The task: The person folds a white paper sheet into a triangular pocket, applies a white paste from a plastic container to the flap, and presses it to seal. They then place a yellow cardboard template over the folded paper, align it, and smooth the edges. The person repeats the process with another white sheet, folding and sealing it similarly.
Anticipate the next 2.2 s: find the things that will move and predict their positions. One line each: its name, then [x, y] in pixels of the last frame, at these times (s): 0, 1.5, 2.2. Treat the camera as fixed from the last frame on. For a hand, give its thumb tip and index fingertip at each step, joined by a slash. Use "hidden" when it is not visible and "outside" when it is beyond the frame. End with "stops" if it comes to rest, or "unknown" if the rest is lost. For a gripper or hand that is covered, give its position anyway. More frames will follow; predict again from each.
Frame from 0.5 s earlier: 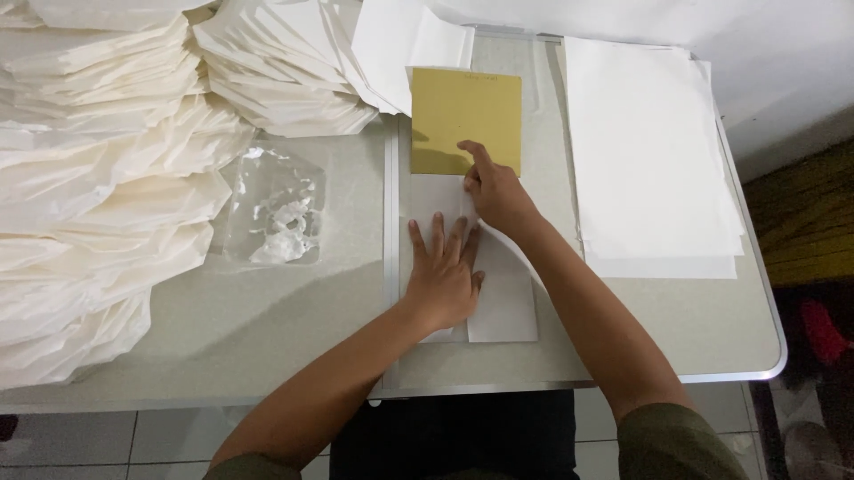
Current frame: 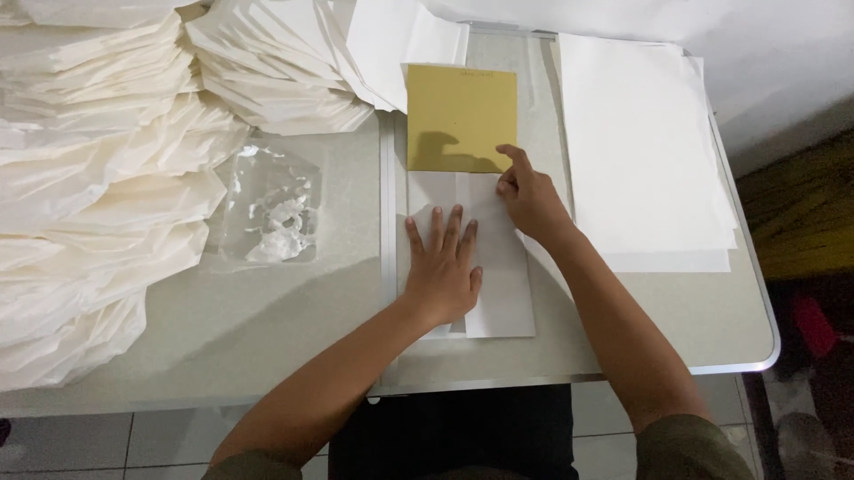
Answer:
right hand: [503, 189]/[498, 151] [476, 213]/[459, 179] [475, 227]/[456, 190]

